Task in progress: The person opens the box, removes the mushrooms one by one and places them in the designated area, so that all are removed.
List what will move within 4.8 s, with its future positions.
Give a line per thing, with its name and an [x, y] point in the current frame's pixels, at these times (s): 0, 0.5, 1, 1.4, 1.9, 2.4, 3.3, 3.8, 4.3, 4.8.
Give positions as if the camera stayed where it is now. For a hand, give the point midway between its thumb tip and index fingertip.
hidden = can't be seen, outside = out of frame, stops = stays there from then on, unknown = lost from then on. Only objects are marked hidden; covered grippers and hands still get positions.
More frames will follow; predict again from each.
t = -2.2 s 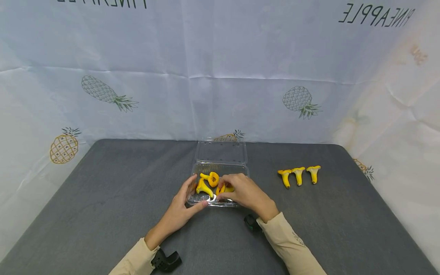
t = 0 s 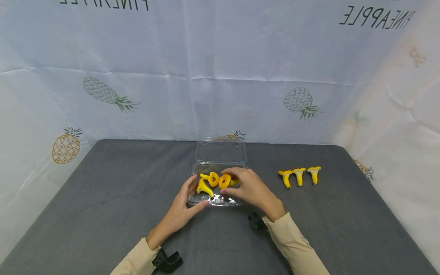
yellow chanterelle mushroom: [228, 182] [239, 178] [252, 180] [259, 184] [268, 191] [275, 195] [286, 196] [291, 200] [290, 198] [288, 197]
right hand: [221, 184] [232, 181] [245, 181] [253, 185] [263, 191] [270, 196] [282, 198] [288, 198] [290, 194] [291, 194]

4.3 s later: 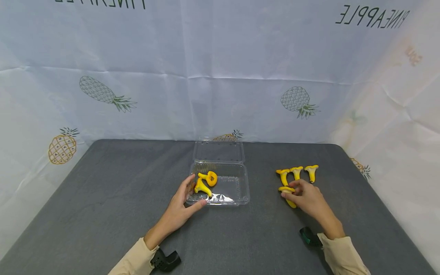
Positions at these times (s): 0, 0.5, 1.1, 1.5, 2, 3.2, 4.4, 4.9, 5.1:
right hand: [287, 193] [288, 193] [286, 194] [282, 198] [289, 196] [292, 195] [274, 191] [259, 186] [253, 186]

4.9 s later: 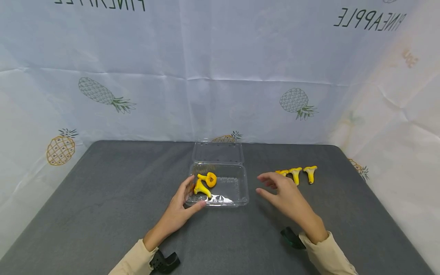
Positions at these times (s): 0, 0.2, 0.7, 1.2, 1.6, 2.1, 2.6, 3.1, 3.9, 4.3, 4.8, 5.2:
yellow chanterelle mushroom: [208, 180] [208, 180] [208, 180] [208, 180] [208, 180] [208, 180] [209, 178] [208, 178] [212, 179] stops
right hand: [259, 187] [252, 187] [237, 188] [222, 185] [216, 185] [209, 183] [207, 182] [207, 181] [211, 180] [216, 180] [209, 182] [210, 183]

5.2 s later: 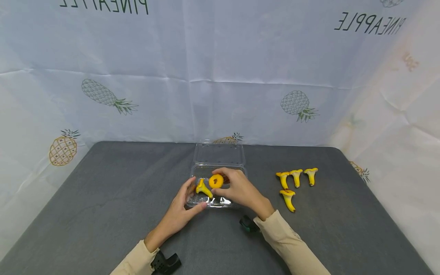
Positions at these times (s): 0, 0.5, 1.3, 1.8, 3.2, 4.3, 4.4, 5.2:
yellow chanterelle mushroom: [217, 181] [224, 181] [243, 186] [260, 187] [298, 188] [307, 191] [308, 192] [306, 197]
right hand: [211, 184] [218, 185] [237, 189] [255, 190] [297, 189] [305, 189] [306, 189] [305, 193]

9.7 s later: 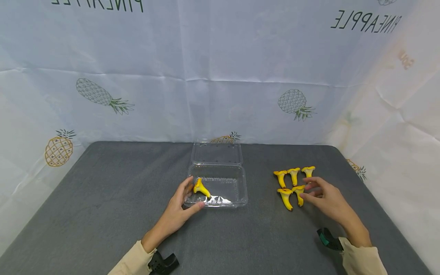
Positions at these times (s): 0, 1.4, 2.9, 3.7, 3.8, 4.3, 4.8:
right hand: [303, 190] [275, 190] [224, 185] [206, 187] [204, 188] [197, 188] [194, 186]

